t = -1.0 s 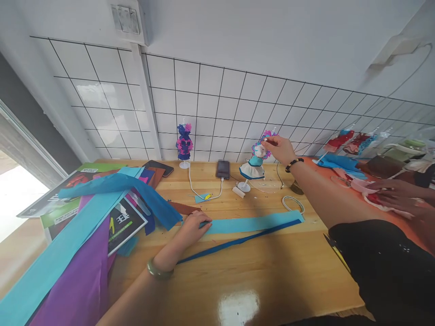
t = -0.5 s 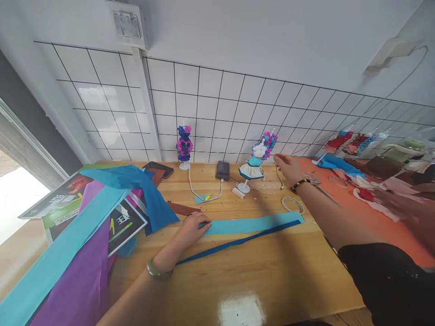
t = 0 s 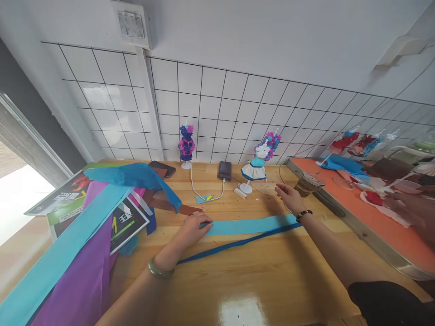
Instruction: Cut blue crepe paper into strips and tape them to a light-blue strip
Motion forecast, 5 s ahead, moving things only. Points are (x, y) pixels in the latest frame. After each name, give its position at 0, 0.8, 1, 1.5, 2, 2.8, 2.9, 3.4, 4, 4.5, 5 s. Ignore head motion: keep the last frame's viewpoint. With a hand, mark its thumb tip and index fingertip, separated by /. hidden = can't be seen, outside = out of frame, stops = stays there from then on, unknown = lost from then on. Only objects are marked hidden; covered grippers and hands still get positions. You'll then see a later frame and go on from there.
narrow dark-blue crepe paper strip: (241, 242) (241, 242) (241, 242) (240, 243) (242, 251) (257, 262) stops
roll of white double-sided tape: (296, 207) (296, 207) (296, 207) (296, 207) (296, 207) (296, 207) (296, 207) (296, 207) (297, 206) (310, 193) (239, 208)
left hand: (212, 225)/(214, 225) (212, 225)/(215, 224) (212, 225)/(215, 224) (213, 226)/(215, 224) (213, 229)/(215, 225) (217, 237)/(220, 231) (217, 239)/(219, 235) (218, 240)/(219, 232) (221, 247)/(223, 234) (223, 244)/(224, 233) (222, 229)/(226, 222)
right hand: (276, 188)/(275, 186) (282, 221)/(279, 212) (296, 229)/(289, 220) (300, 235)/(290, 224) (300, 239)/(292, 236) (277, 237)/(267, 230) (276, 234)/(268, 229) (280, 230)/(274, 227) (293, 208)/(293, 212) (330, 200)/(322, 201) (254, 211)/(251, 217)

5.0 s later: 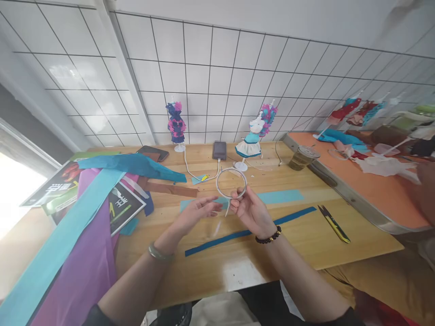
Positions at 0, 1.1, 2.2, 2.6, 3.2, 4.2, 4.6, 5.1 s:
roll of white double-sided tape: (231, 184) (229, 190) (241, 225) (241, 231) (249, 206) (251, 210) stops
left hand: (214, 205)/(220, 198) (216, 215)/(216, 217) (208, 216)/(207, 221) (206, 221)/(203, 226) (191, 206)/(182, 212) (178, 213)/(171, 218) stops
right hand: (246, 186)/(242, 192) (239, 193)/(235, 198) (256, 233)/(252, 234) (243, 223)/(246, 235) (242, 203)/(243, 206) stops

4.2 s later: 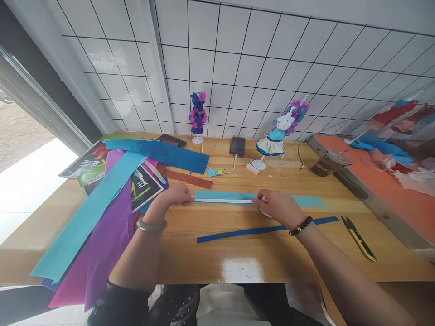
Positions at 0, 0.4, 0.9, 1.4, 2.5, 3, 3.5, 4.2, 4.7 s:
left hand: (194, 201)/(186, 204) (194, 201)/(186, 204) (194, 200)/(186, 204) (193, 201)/(186, 203) (208, 198)/(210, 194) (214, 199)/(208, 196) (217, 198)/(208, 197) stops
right hand: (256, 199)/(261, 204) (255, 199)/(260, 204) (255, 200)/(260, 205) (255, 200)/(260, 204) (256, 200)/(261, 203) (259, 198)/(263, 202) (260, 198)/(270, 200) stops

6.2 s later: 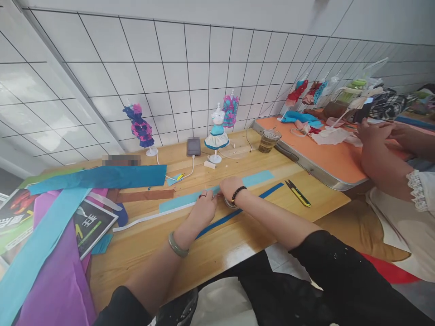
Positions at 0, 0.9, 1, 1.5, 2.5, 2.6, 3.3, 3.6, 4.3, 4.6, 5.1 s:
roll of white double-sided tape: (231, 200) (255, 182) (256, 181) (256, 182) hidden hidden hidden hidden (262, 185) (273, 173) hidden
left hand: (213, 203)/(218, 197) (210, 203)/(218, 198) (210, 203)/(218, 199) (209, 203)/(218, 198) (208, 203)/(218, 199) (208, 203)/(218, 198) (209, 201)/(219, 196) (220, 197)/(230, 191) (243, 192)/(248, 187) stops
right hand: (219, 193)/(224, 189) (245, 180)/(251, 181) (248, 180)/(253, 180) (250, 181)/(252, 183) (248, 182)/(250, 180) (248, 182)/(250, 180) (248, 183)/(248, 179) (246, 183)/(246, 179) (247, 178)/(248, 176) (265, 173)/(265, 170) (277, 169)/(278, 168)

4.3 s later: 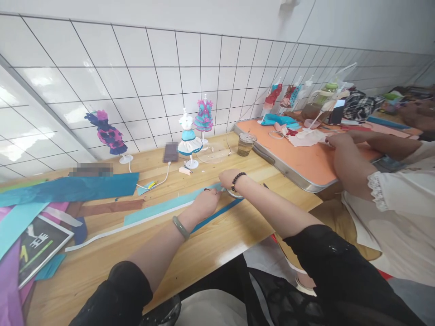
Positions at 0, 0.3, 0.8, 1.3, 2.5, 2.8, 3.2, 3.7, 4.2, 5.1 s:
roll of white double-sided tape: (235, 191) (245, 178) hidden hidden (267, 174) (263, 179) (265, 178) hidden hidden (270, 186)
left hand: (215, 199)/(222, 194) (214, 199)/(221, 196) (214, 199)/(221, 194) (214, 199)/(221, 194) (213, 199)/(221, 194) (215, 199)/(220, 195) (222, 186)/(225, 182) (248, 176)/(246, 167) (247, 171)/(246, 168) (246, 189)/(245, 193)
right hand: (220, 185)/(222, 182) (237, 179)/(239, 175) (251, 174)/(253, 173) (249, 175)/(252, 173) (249, 177)/(250, 180) (252, 174)/(258, 174) (254, 174)/(260, 176) (256, 178)/(258, 180) (258, 180)/(259, 183) (260, 193)/(257, 194)

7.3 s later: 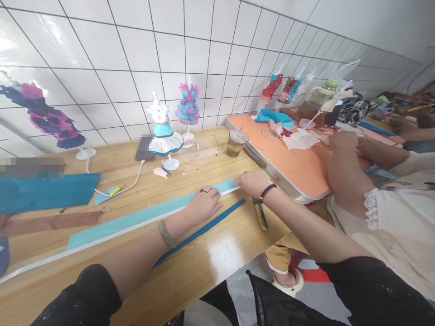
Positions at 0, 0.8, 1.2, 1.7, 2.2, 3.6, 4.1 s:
left hand: (223, 206)/(222, 199) (225, 205)/(224, 197) (226, 199)/(226, 191) (219, 187)/(226, 182) (135, 207)/(140, 198) (106, 260)/(117, 244) (106, 261)/(117, 243)
right hand: (241, 182)/(245, 184) (241, 184)/(247, 182) (248, 186)/(252, 186) (249, 186)/(254, 189) (253, 183)/(254, 188) (226, 202)/(225, 190) (231, 194)/(229, 184)

